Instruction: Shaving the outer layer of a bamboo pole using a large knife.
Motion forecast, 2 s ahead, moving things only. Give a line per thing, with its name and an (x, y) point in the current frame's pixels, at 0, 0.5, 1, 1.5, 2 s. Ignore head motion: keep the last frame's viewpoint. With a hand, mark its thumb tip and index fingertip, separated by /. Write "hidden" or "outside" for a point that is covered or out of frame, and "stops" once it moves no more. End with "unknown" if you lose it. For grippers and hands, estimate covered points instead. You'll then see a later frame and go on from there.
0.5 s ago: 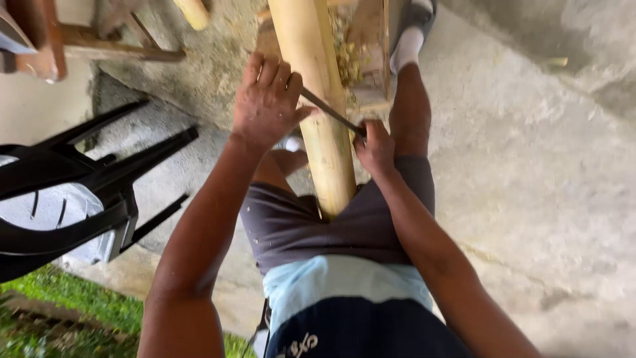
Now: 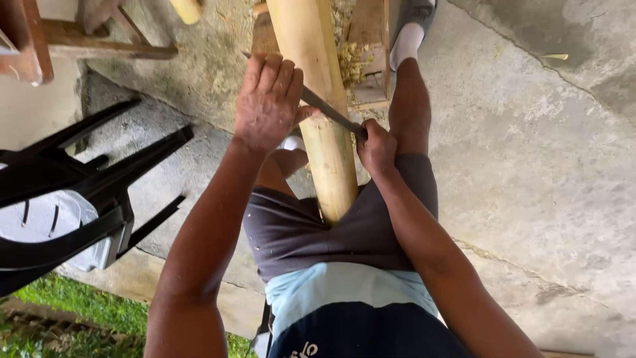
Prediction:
large dark-bladed knife: (324, 107) (325, 95) (324, 97) (317, 87) (330, 69)
left hand: (321, 114)/(289, 71) (317, 102)/(292, 44) (318, 97)/(299, 42) (355, 121)/(295, 117) (351, 116)/(297, 115)

